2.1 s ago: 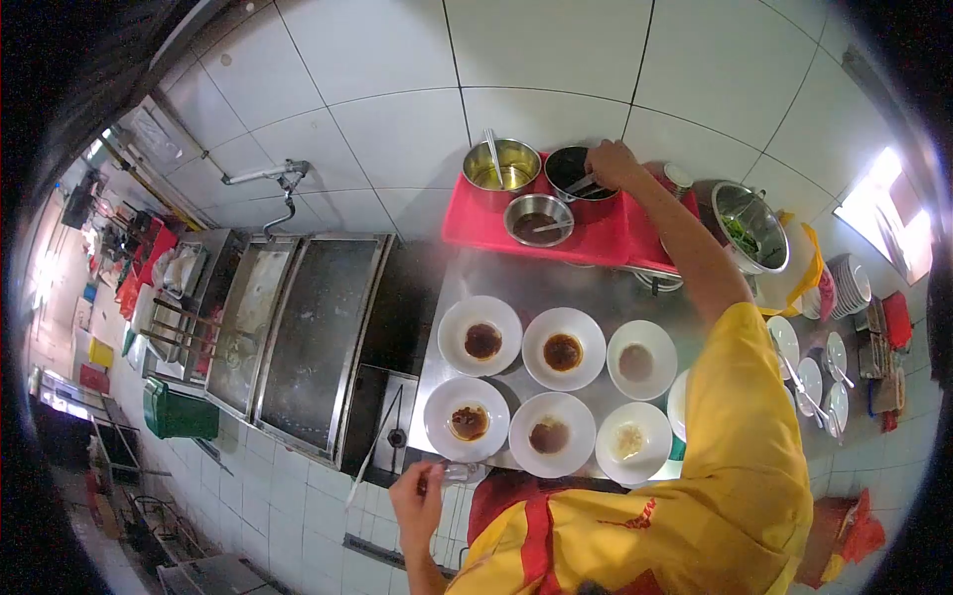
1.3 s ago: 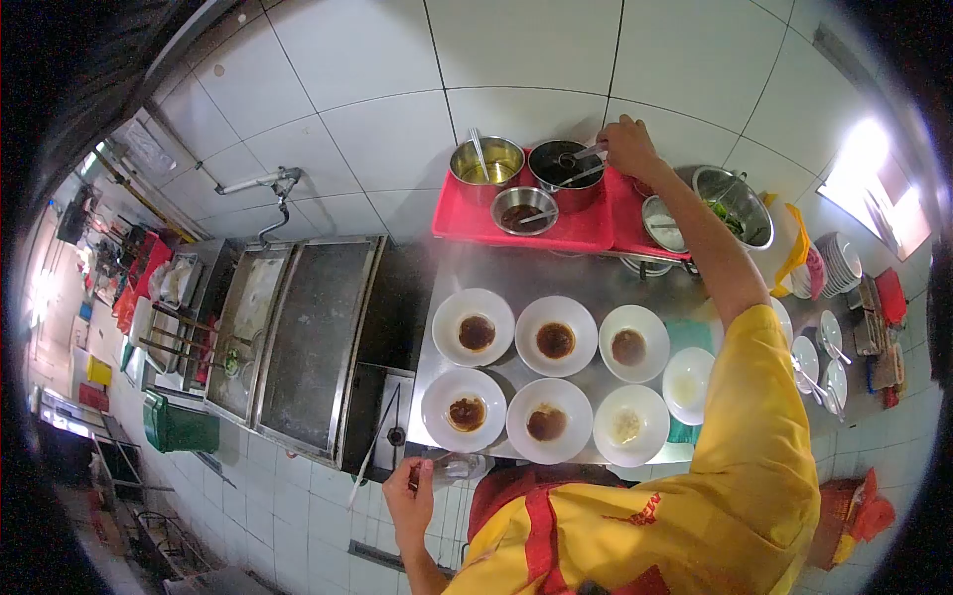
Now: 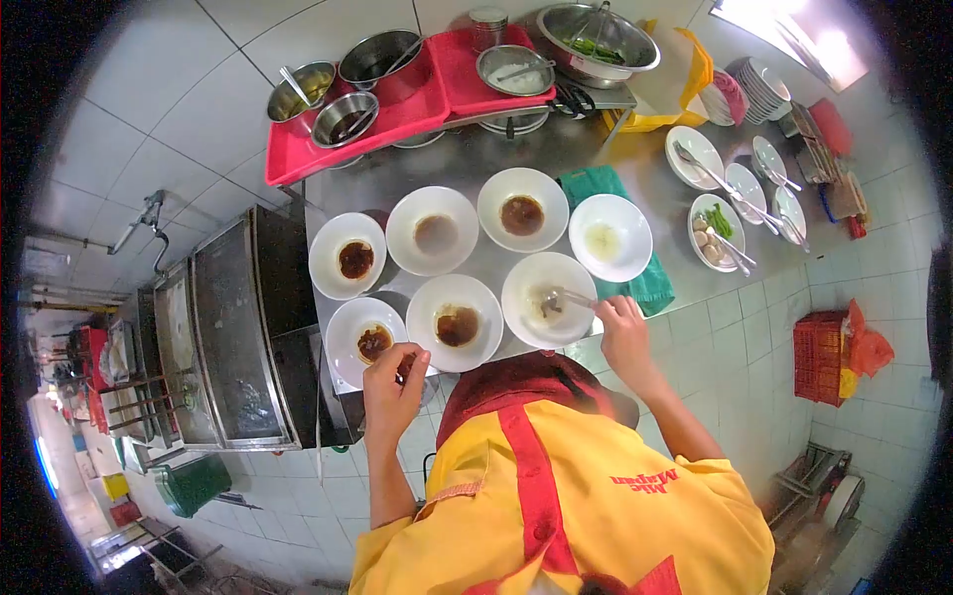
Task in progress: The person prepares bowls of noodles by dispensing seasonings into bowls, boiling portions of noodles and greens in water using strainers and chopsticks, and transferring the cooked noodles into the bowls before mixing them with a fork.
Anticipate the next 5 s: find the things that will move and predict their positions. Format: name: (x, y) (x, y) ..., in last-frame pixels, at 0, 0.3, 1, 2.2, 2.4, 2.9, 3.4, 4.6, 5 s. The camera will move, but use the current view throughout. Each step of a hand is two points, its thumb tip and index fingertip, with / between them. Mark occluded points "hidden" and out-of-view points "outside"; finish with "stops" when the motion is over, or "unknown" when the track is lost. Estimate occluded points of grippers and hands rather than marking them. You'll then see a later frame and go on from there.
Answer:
long pale chopsticks: hidden hidden hidden (254, 406) (187, 430) (199, 410) (198, 433) (190, 423) (195, 417)
pair of long-handled noodle strainers: (168, 393) (168, 393) (168, 393) (168, 393) (168, 393) (168, 393) (168, 377) (185, 399) (191, 398)
left hand: (426, 355)/(419, 356) (421, 361)/(417, 359) (422, 524)/(411, 519) (254, 550)/(248, 544) (212, 527)/(206, 521) (132, 423)/(121, 409) (135, 392)/(141, 390) (144, 409)/(149, 410) (146, 403)/(150, 402)
right hand: (608, 317)/(600, 308) (613, 300)/(605, 293) (422, 45)/(427, 39) (220, 421)/(233, 423) (165, 452)/(176, 455) (177, 411)/(180, 420) (181, 429)/(180, 435) (170, 420)/(172, 426) (176, 424)/(179, 424)

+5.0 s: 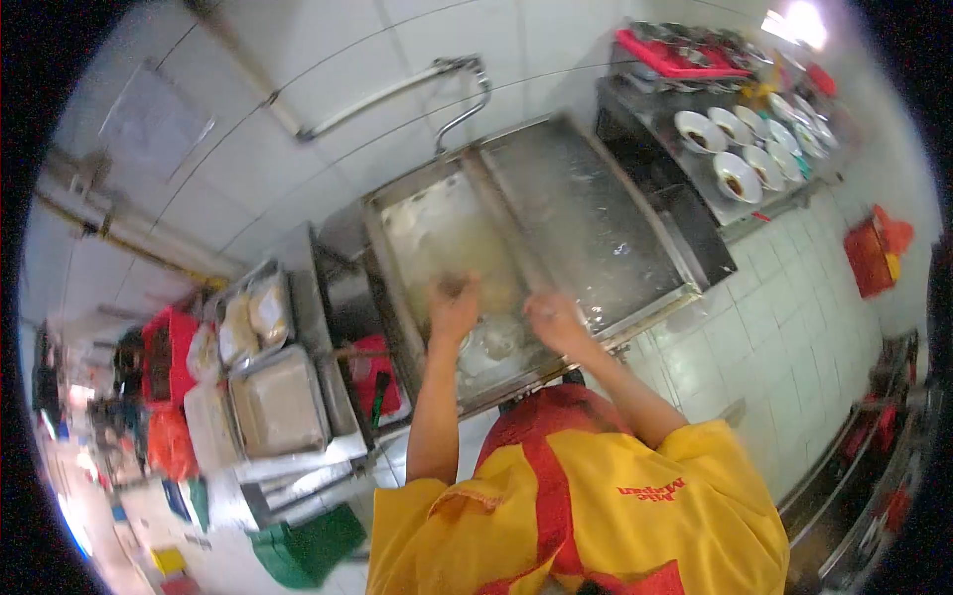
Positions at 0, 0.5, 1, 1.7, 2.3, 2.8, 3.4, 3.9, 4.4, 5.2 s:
long pale chopsticks: (539, 311) (598, 323) (727, 292) hidden hidden hidden hidden hidden hidden hidden
pair of long-handled noodle strainers: (476, 320) (466, 302) (474, 301) stops
small labeled plastic noodle bag: hidden hidden hidden hidden (205, 450) (198, 381) (197, 390) (265, 447) (236, 410) (236, 337)
portion of raw noodles: hidden hidden hidden hidden hidden hidden hidden hidden (259, 431) (239, 413)
left hand: (469, 274)/(469, 281) (470, 275)/(441, 252) (728, 359)/(690, 331) (695, 438)/(685, 433) (412, 582)/(410, 581) (307, 530)/(308, 529) (224, 440)/(224, 428) (261, 440)/(274, 432) (208, 429)/(216, 420) (195, 453)/(197, 451)
right hand: (531, 310)/(526, 316) (624, 327)/(618, 332) (731, 290)/(724, 285) (661, 408)/(656, 411) (414, 519)/(416, 515) (229, 371)/(217, 350) (206, 396)/(205, 355) (258, 443)/(276, 424) (230, 435)/(238, 408) (253, 419)/(239, 403)

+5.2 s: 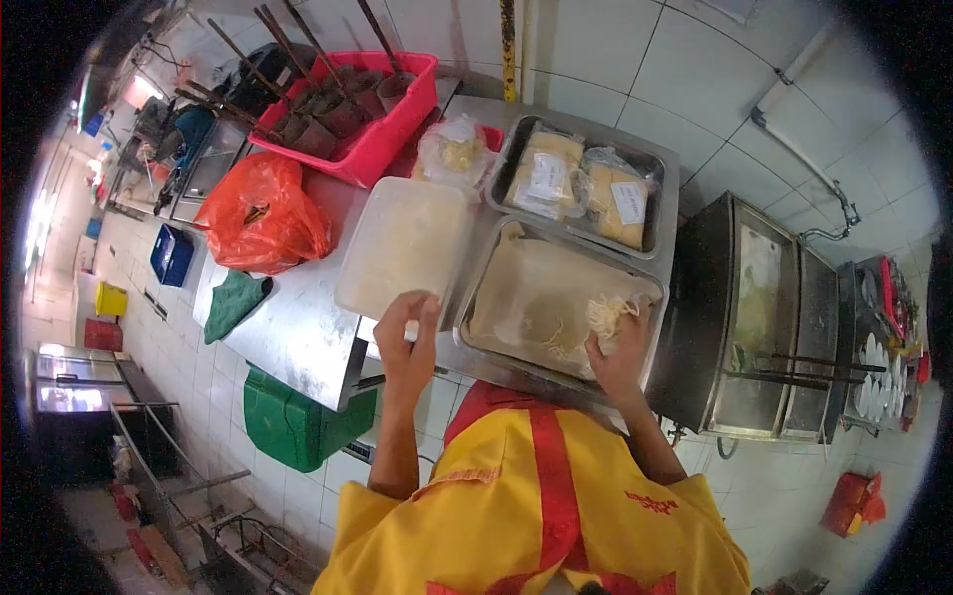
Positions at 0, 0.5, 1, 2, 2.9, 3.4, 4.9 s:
translucent plastic container lid: (405, 250) (405, 250) (409, 251) (307, 297) stops
portion of raw noodles: (610, 315) (591, 319) (561, 306) hidden (548, 296) (568, 303) (605, 324)
left hand: (424, 302)/(427, 299) (543, 268)/(540, 260) (346, 253)/(332, 249) (299, 335)/(299, 338) (381, 210)/(384, 204) (413, 232)/(398, 232) (547, 313)/(550, 294)
right hand: (604, 329)/(625, 304) (597, 341)/(602, 316) (597, 323)/(602, 300) (601, 320)/(600, 280) (588, 319)/(597, 281) (590, 322)/(589, 275) (602, 234)/(602, 202)

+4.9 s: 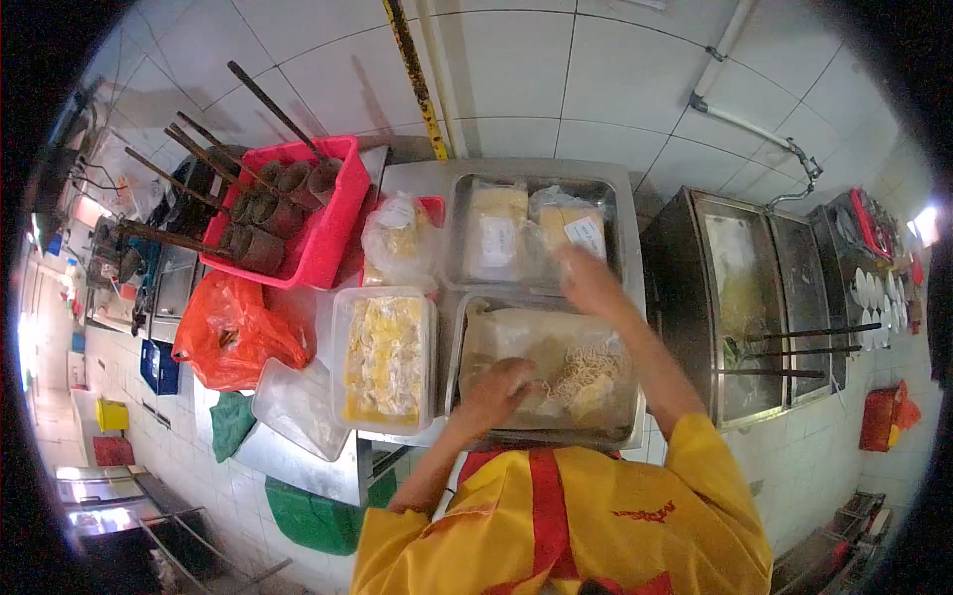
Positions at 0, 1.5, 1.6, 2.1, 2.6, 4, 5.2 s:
labeled plastic bag of yellow noodles: (572, 229) (593, 235) (604, 235) (583, 232) (583, 233) (579, 246) (579, 246)
left hand: (530, 388)/(528, 368) (594, 208)/(588, 197) (617, 228)/(611, 210) (617, 271)/(627, 259) (595, 284)/(598, 265) (454, 341)/(461, 336) (252, 226)/(250, 218)
right hand: (566, 290)/(558, 256) (646, 204)/(647, 198) (650, 173)/(650, 165) (591, 226)/(592, 223) (549, 237)/(551, 232) (514, 374)/(515, 345) (492, 373)/(483, 346)

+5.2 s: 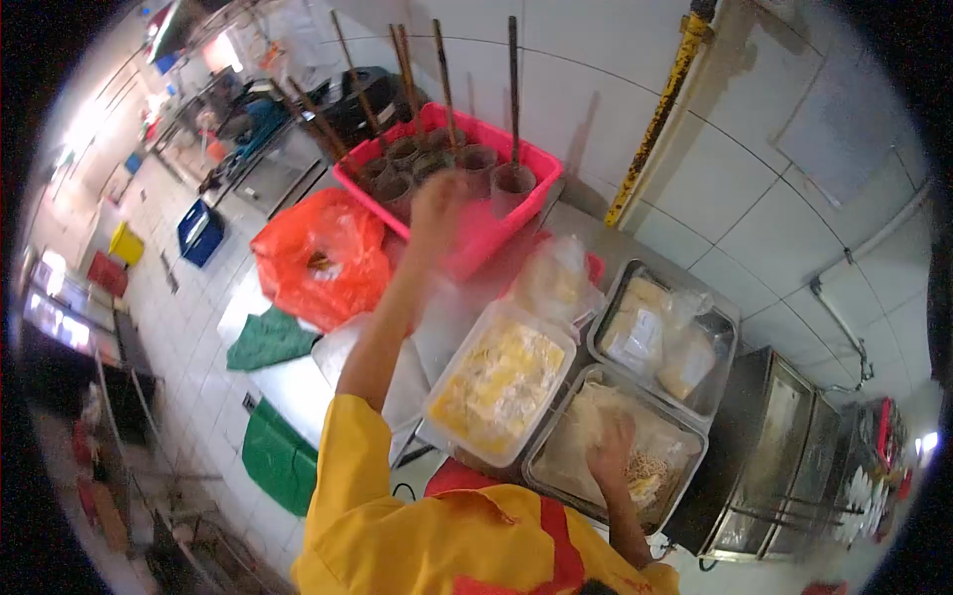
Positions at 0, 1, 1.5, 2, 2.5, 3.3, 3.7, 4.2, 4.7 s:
portion of raw noodles: (599, 436) (613, 423) (622, 439) (659, 449) (624, 452) (591, 454) (613, 454) (596, 463) (577, 455)
pair of wooden-handled mesh strainers: (494, 174) (497, 158) (443, 238) (426, 361) (428, 494) (414, 489) (430, 487) (426, 490) (417, 497)
left hand: (465, 188)/(462, 178) (504, 71)/(508, 70) (295, 18)/(319, 52) (72, 354)/(154, 357) unknown
right hand: (595, 437)/(604, 412) (602, 436)/(643, 422) (614, 455)/(663, 438) (643, 460)/(684, 448) (618, 456)/(636, 424) (596, 461)/(607, 429) (621, 456)/(637, 425) (624, 443)/(634, 410) (586, 449)/(583, 432)

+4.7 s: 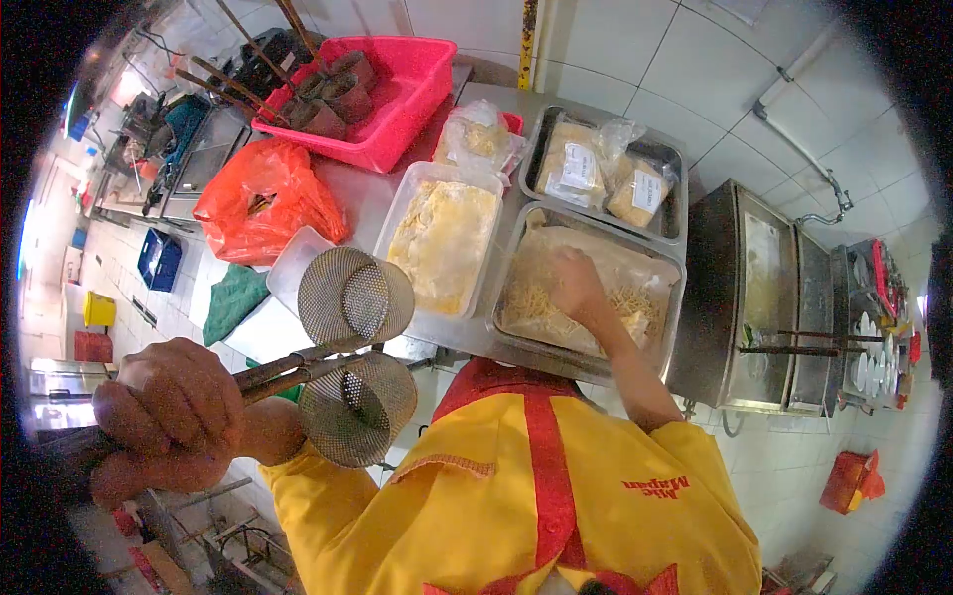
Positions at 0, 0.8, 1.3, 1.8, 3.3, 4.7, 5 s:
portion of raw noodles: (633, 314) (633, 314) (633, 314) (633, 314) (633, 314) (619, 327) (604, 318)
portion of raw noodles: (538, 295) (551, 295) (566, 285) (724, 145) (542, 278) (629, 275) (602, 257)
pair of wooden-handled mesh strainers: (356, 351) (363, 349) (436, 344) (586, 377) (502, 314) (607, 309) (593, 300)
right hand: (545, 285)/(537, 269) (566, 281)/(567, 251) (551, 278)/(550, 249) (719, 147)/(743, 80) (552, 255)/(549, 242) (621, 340)/(636, 289) (611, 318)/(622, 284)

